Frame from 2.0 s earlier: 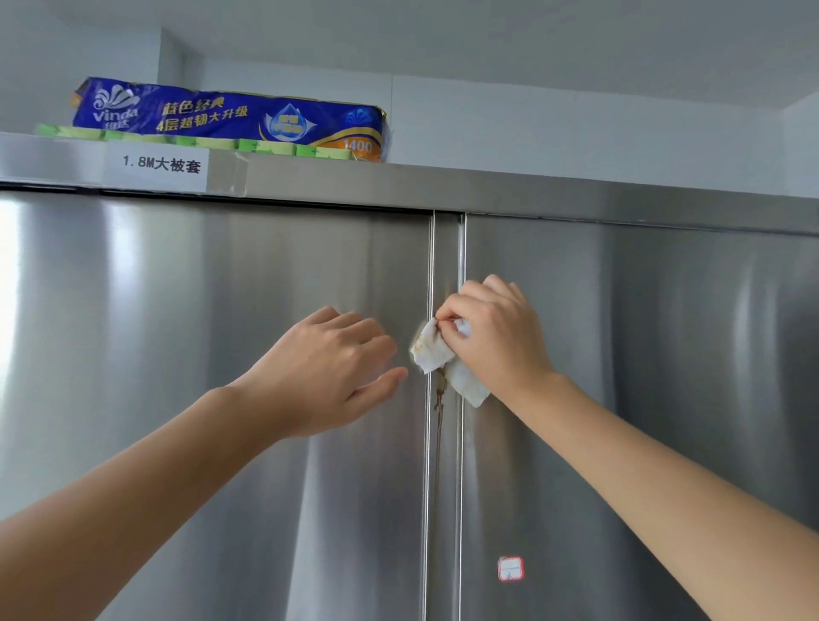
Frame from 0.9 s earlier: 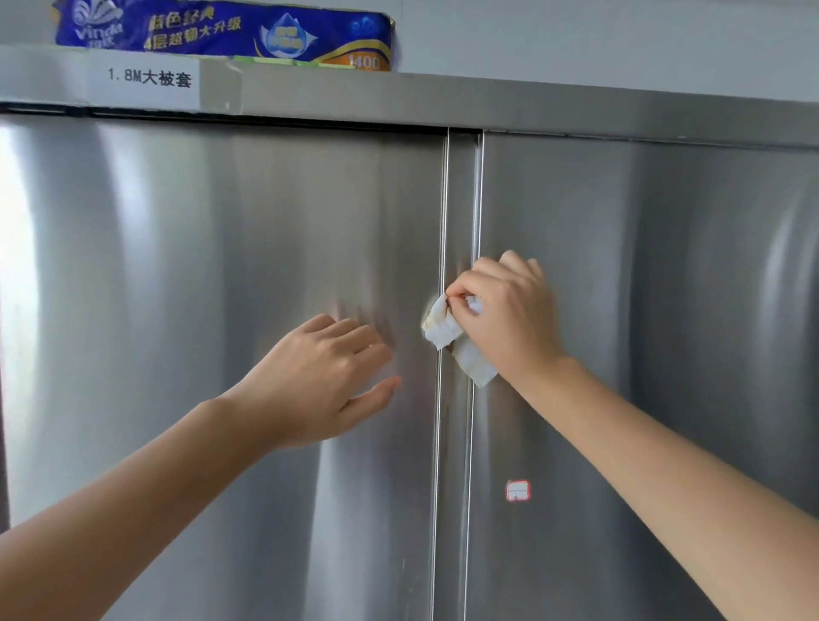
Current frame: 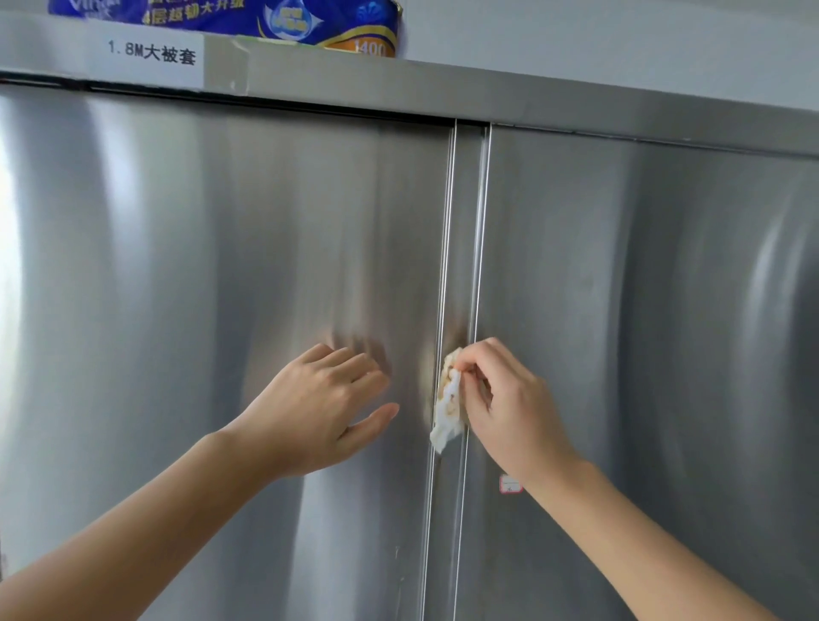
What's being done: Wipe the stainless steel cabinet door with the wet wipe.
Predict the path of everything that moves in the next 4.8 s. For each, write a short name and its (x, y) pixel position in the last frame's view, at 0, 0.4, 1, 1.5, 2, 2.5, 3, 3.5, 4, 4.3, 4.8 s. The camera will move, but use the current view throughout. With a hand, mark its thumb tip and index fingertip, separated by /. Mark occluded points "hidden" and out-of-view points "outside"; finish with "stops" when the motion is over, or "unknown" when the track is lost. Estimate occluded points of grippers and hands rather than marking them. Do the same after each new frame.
stained white wet wipe: (448, 399) (450, 372) (454, 377) (453, 381) (446, 474) (450, 411) (439, 552) (432, 548) (434, 530) (438, 505) (427, 620)
left hand: (390, 399)/(368, 393) (394, 381)/(372, 374) (394, 373)/(371, 369) (399, 372)/(378, 367) (394, 423)/(370, 414) (391, 450)/(365, 438) (389, 531)/(364, 514) (377, 540)/(356, 523) (380, 530)/(359, 518) (392, 531)/(371, 518) (392, 602)/(374, 584)
right hand: (468, 371)/(461, 375) (472, 362)/(469, 362) (467, 361)/(460, 356) (466, 369)/(458, 359) (459, 454)/(449, 454) (458, 390)/(452, 394) (449, 532)/(445, 545) (447, 537)/(439, 530) (451, 518)/(441, 515) (452, 492)/(444, 483) (442, 605)/(435, 598)

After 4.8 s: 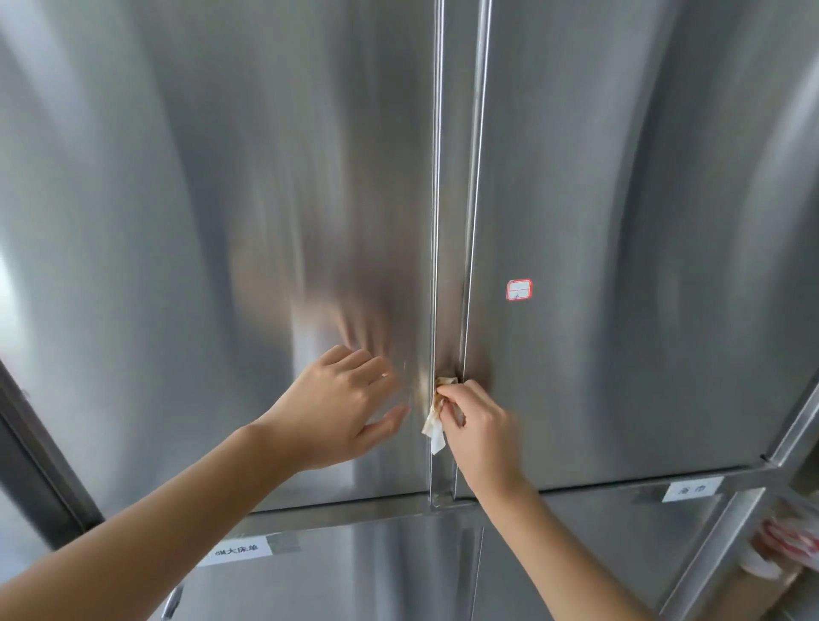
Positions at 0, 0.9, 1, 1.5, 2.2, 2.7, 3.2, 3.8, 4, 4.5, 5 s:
stained white wet wipe: (436, 415) (431, 372) (429, 399) (425, 510) (442, 386) (434, 376) (442, 245) (445, 197) (448, 108) (454, 172) (437, 385)
left hand: (403, 397)/(384, 388) (385, 422)/(366, 415) (386, 427)/(365, 420) (388, 468)/(372, 462) (403, 417)/(385, 412) (397, 354)/(380, 357) (381, 255)/(378, 256) (352, 192)/(355, 195) (346, 133)/(346, 141) (347, 176)/(351, 178) (350, 323)/(356, 319)
right hand: (450, 403)/(443, 398) (454, 360)/(445, 339) (450, 389)/(444, 366) (442, 502)/(437, 490) (463, 376)/(460, 354) (457, 365)/(448, 342) (462, 214)/(451, 189) (469, 159)/(451, 142) (475, 58)/(458, 54) (479, 146)/(473, 144) (458, 364)/(451, 364)

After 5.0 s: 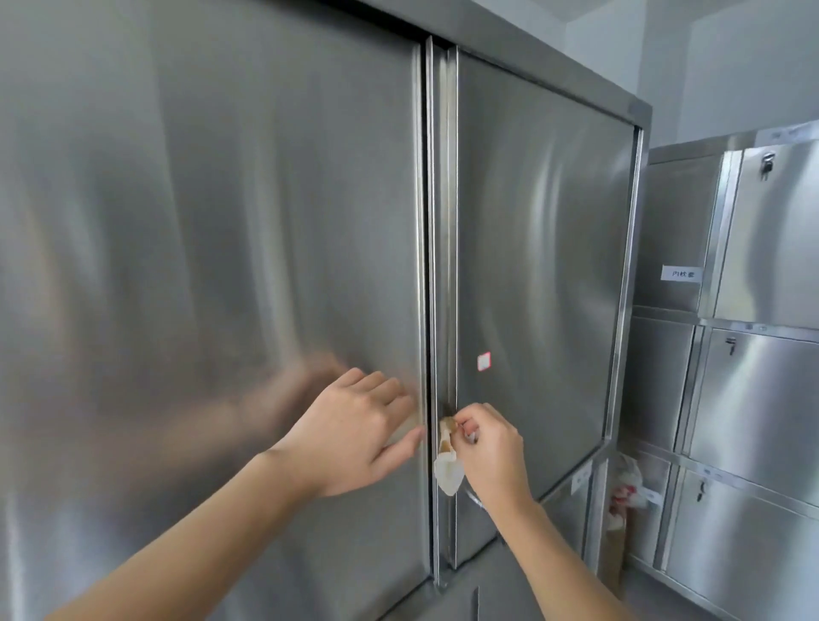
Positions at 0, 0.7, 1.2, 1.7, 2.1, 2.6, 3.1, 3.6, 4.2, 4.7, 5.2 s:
stained white wet wipe: (448, 458) (536, 615) (711, 616) outside outside outside outside outside outside outside outside
left hand: (419, 420)/(394, 418) (478, 592)/(449, 585) (670, 600)/(636, 594) outside outside outside outside outside outside outside outside
right hand: (456, 435)/(458, 436) (525, 578)/(535, 581) (695, 584)/(708, 592) outside outside outside outside outside outside outside outside

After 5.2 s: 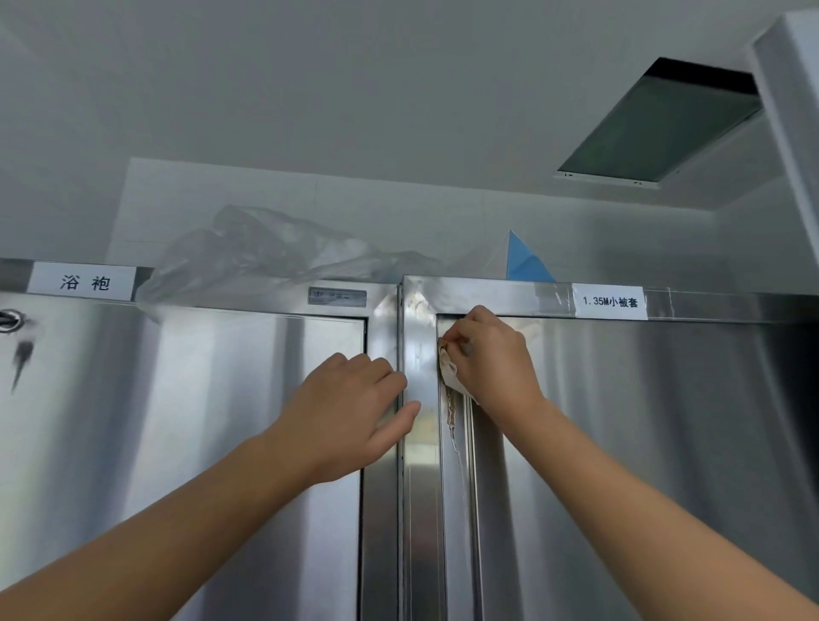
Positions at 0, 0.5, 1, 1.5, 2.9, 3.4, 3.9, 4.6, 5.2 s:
stained white wet wipe: (450, 370) (457, 379) (455, 377) (457, 421) (457, 475) (461, 578) outside (453, 486) (453, 507)
left hand: (413, 398)/(389, 403) (409, 412)/(392, 411) (405, 417)/(390, 417) (403, 441)/(386, 439) (401, 512)/(383, 503) (399, 568)/(379, 559) outside/(384, 616) (396, 536)/(378, 524) (401, 538)/(382, 524)
right hand: (455, 342)/(447, 348) (458, 368)/(454, 360) (454, 362)/(450, 356) (454, 405)/(452, 399) (456, 452)/(457, 448) (468, 554)/(463, 546) (472, 597)/(465, 588) (464, 465)/(452, 454) (467, 488)/(457, 479)

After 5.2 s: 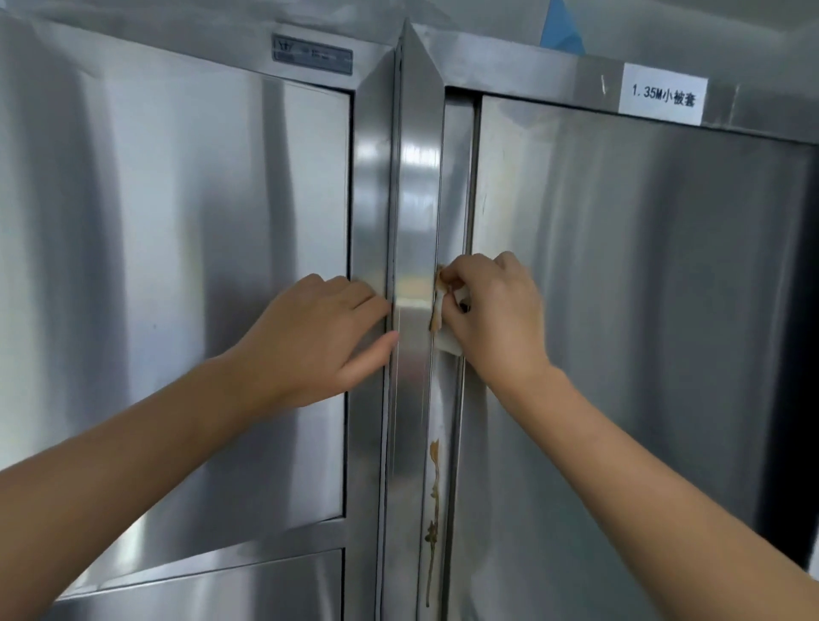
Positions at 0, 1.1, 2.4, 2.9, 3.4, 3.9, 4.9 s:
stained white wet wipe: (444, 314) (433, 472) (428, 570) outside outside outside (431, 616)
left hand: (391, 332)/(370, 324) (375, 494)/(357, 481) (367, 540)/(349, 528) outside/(362, 611) outside/(355, 615) outside (371, 615)/(352, 611)
right hand: (461, 296)/(451, 287) (458, 455)/(446, 451) (442, 559)/(430, 560) outside (455, 620)/(450, 609) outside (440, 609)/(439, 604)

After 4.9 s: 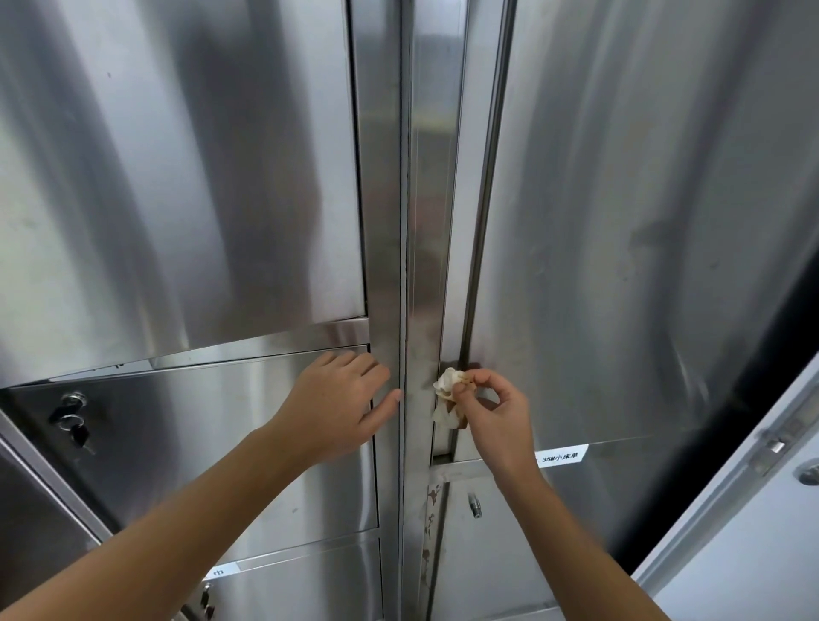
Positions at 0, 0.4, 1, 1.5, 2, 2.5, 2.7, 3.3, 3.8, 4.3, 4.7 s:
stained white wet wipe: (449, 389) (450, 368) (447, 369) (445, 377) (445, 373) (441, 415) (439, 429) (455, 501) (460, 495) (459, 385) (445, 408)
left hand: (396, 385)/(379, 385) (400, 380)/(384, 382) (396, 382)/(381, 384) (395, 384)/(380, 385) (396, 384)/(383, 384) (397, 427)/(382, 425) (391, 445)/(378, 444) (414, 496)/(400, 494) (422, 497)/(405, 496) (406, 429)/(393, 426) (376, 436)/(370, 433)
right hand: (458, 385)/(456, 381) (454, 368)/(462, 368) (462, 381)/(452, 358) (445, 399)/(446, 366) (447, 387)/(451, 366) (437, 421)/(439, 408) (439, 437)/(437, 426) (463, 495)/(465, 491) (469, 492)/(470, 484) (462, 387)/(463, 380) (446, 411)/(446, 419)

